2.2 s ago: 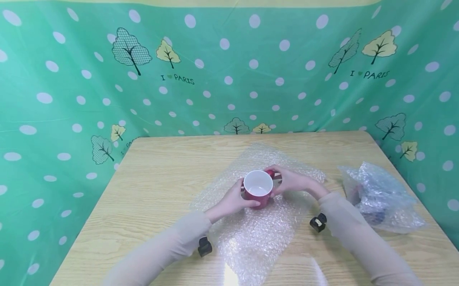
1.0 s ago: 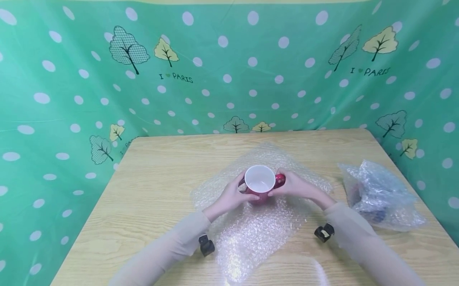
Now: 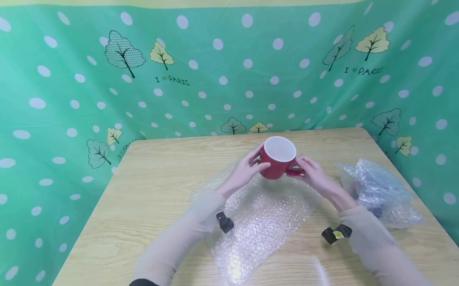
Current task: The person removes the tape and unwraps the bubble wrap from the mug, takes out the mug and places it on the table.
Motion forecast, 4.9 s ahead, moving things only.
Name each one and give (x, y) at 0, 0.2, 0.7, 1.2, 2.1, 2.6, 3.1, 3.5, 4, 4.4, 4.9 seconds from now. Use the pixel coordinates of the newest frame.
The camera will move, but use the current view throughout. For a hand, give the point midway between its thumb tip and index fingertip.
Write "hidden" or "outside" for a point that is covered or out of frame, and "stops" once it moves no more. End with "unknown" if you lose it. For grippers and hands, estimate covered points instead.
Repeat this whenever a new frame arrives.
red mug: (278, 157) (288, 147) (305, 141) (307, 146) stops
left hand: (266, 153) (273, 143) (291, 137) (295, 142) (294, 145) (294, 147) (283, 147) (267, 148) (259, 166) (257, 190) (251, 206)
right hand: (293, 163) (301, 154) (315, 147) (317, 152) (315, 150) (317, 152) (319, 152) (314, 152) (300, 160) (296, 170) (292, 178)

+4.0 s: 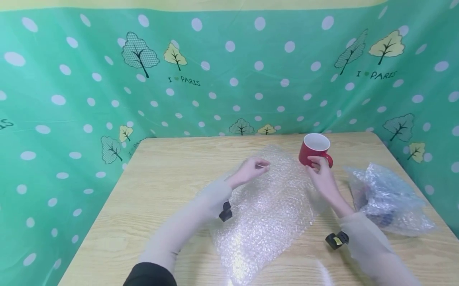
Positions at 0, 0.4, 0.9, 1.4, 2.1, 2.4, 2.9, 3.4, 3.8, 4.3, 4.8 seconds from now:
clear bubble wrap sheet: (263, 207) (263, 207) (262, 206) (254, 205) (243, 204) (235, 203) (229, 199) (212, 196) (187, 192) (163, 190) (156, 191)
left hand: (268, 167) (265, 191) (259, 207) unknown
right hand: (309, 162) (305, 172) (301, 180) (299, 186) (302, 188) (303, 188) (304, 189) stops

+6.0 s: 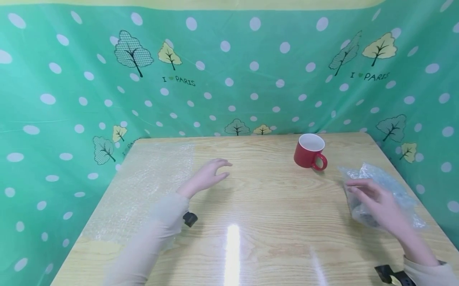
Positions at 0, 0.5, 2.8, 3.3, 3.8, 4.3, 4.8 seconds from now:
bubble-wrapped dark blue mug: (381, 195) (381, 195) (381, 199) (375, 198) (359, 193) (330, 187) (295, 181)
left hand: (228, 170) (279, 174) (375, 207) (372, 206) (352, 203) (320, 198) (288, 192)
right hand: (350, 187) (392, 185) unknown

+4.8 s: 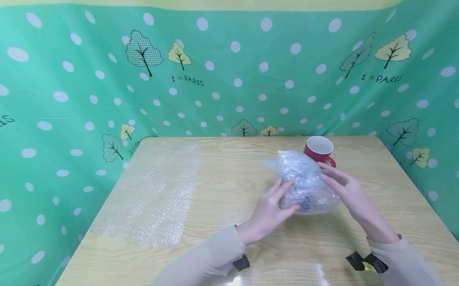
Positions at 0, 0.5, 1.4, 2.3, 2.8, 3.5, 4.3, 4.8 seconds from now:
bubble-wrapped dark blue mug: (304, 184) (284, 184) (279, 190) stops
left hand: (297, 195) (277, 196) (271, 201) (263, 198) (256, 191) stops
right hand: (320, 170) (298, 172) (289, 178) (288, 180) (279, 186) stops

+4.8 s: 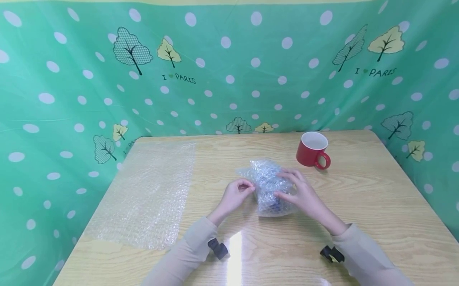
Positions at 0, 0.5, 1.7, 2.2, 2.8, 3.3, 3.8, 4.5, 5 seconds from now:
left hand: (252, 190) (251, 189) (252, 192) (251, 193) (248, 192) (244, 189) (243, 184) (238, 178) (240, 181)

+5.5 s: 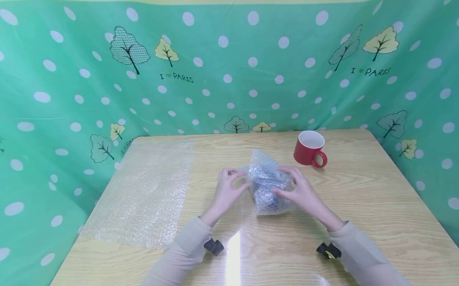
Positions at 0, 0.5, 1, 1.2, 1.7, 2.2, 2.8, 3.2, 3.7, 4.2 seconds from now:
left hand: (247, 179) (256, 185) stops
right hand: (274, 181) (274, 179) (280, 172) (284, 168) (299, 165) (307, 166) (316, 166) (310, 176) (287, 193) (279, 198)

